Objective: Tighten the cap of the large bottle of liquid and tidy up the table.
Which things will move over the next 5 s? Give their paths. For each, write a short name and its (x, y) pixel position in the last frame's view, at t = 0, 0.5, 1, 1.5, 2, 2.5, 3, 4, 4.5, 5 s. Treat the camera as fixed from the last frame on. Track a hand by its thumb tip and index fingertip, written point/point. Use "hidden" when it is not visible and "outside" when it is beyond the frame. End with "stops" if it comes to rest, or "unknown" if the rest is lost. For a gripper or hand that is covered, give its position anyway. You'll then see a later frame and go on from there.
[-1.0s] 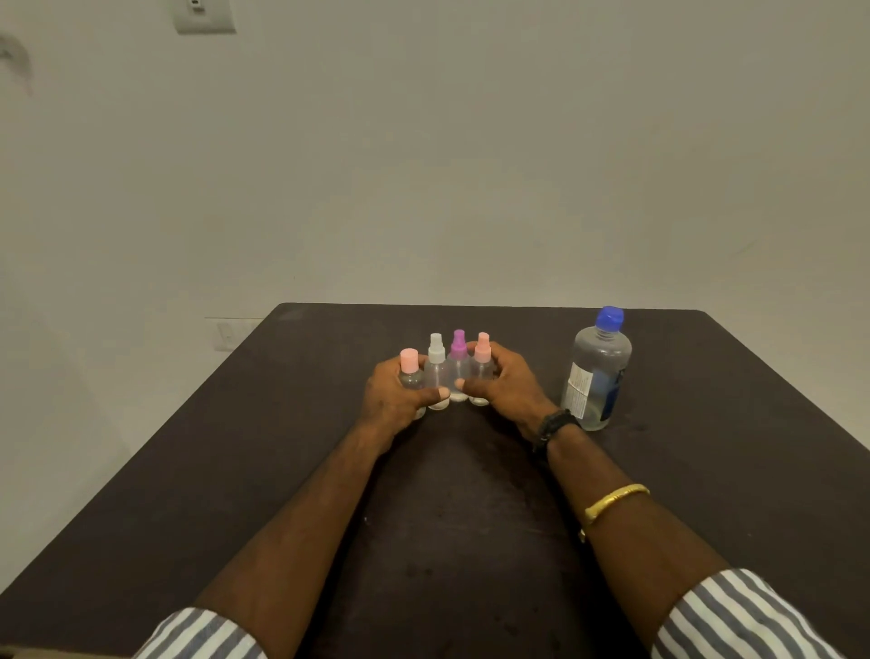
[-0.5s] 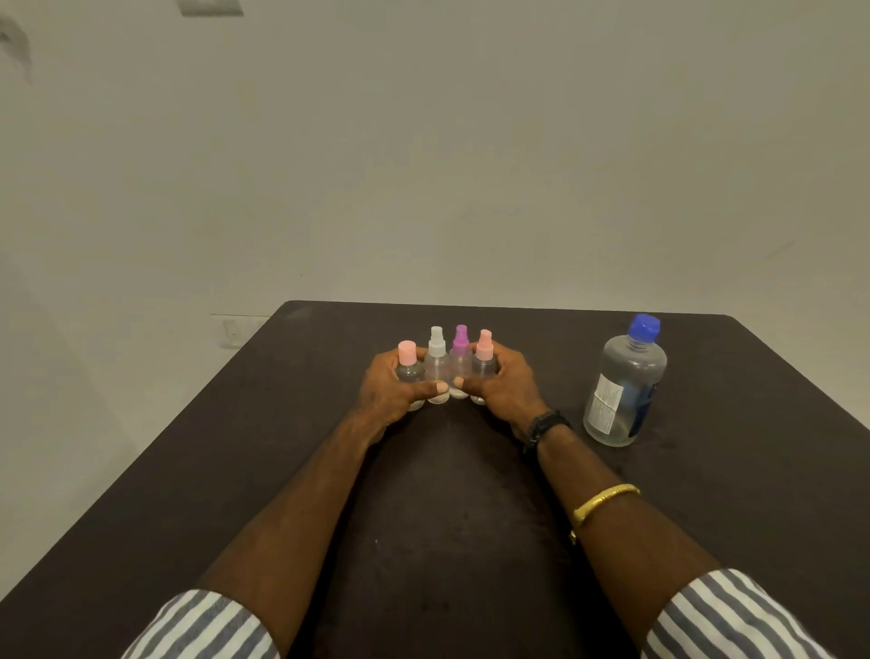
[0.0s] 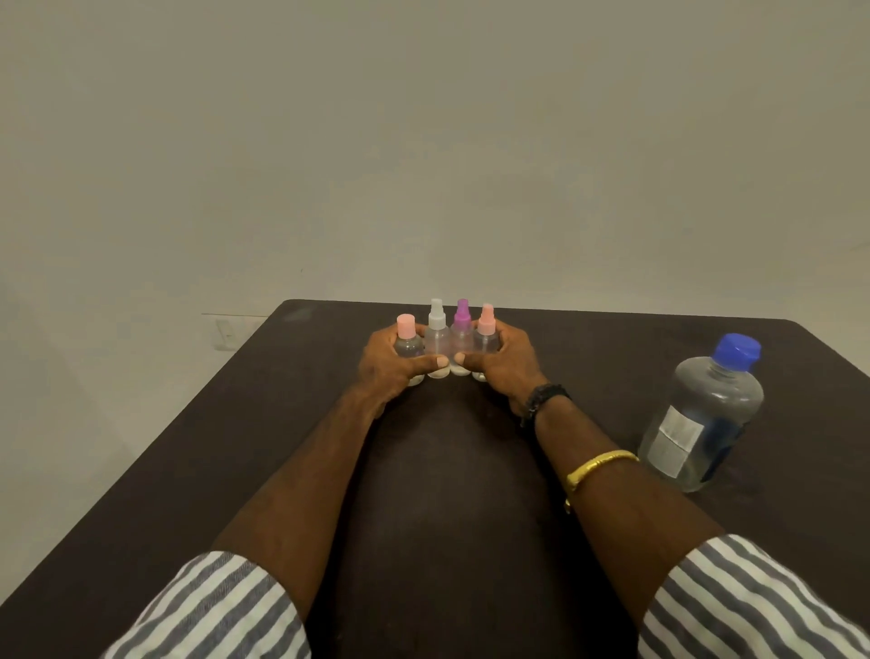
bunch of four small clear bottles: (449, 342) (436, 305) (432, 293) stops
left hand: (447, 361)/(432, 339) (434, 318)/(421, 302) (432, 305)/(416, 291) (425, 311)/(389, 285) (419, 306)/(389, 294) (421, 307)/(388, 293) (425, 319)/(366, 295) (464, 407)/(455, 347) (513, 408)/(504, 354) (633, 404)/(621, 363)
right hand: (451, 359)/(467, 329) (440, 321)/(452, 300) (434, 306)/(449, 287) (446, 309)/(461, 289) (447, 301)/(470, 289) (444, 300)/(471, 289) (440, 316)/(480, 293) (475, 394)/(506, 339) (537, 413)/(559, 365) (684, 410)/(758, 382)

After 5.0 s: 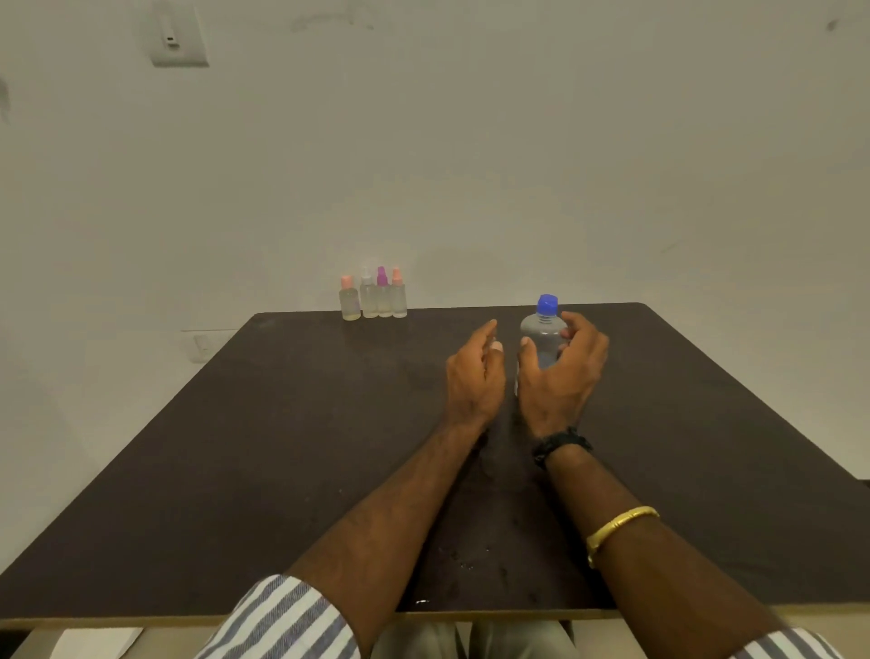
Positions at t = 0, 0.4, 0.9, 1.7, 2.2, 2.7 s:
large clear bottle with blue cap: (542, 351) (543, 350) (551, 331) (561, 295) (556, 287) (555, 283)
left hand: (494, 341)/(490, 319) (513, 355)/(514, 342) (523, 338)/(523, 330) (542, 301)/(542, 292) (541, 303)/(539, 288) (543, 301)/(541, 283)
right hand: (523, 341)/(561, 319) (529, 355)/(567, 347) (541, 337)/(576, 328) (546, 304)/(570, 288) (540, 307)/(563, 285) (539, 310)/(569, 282)

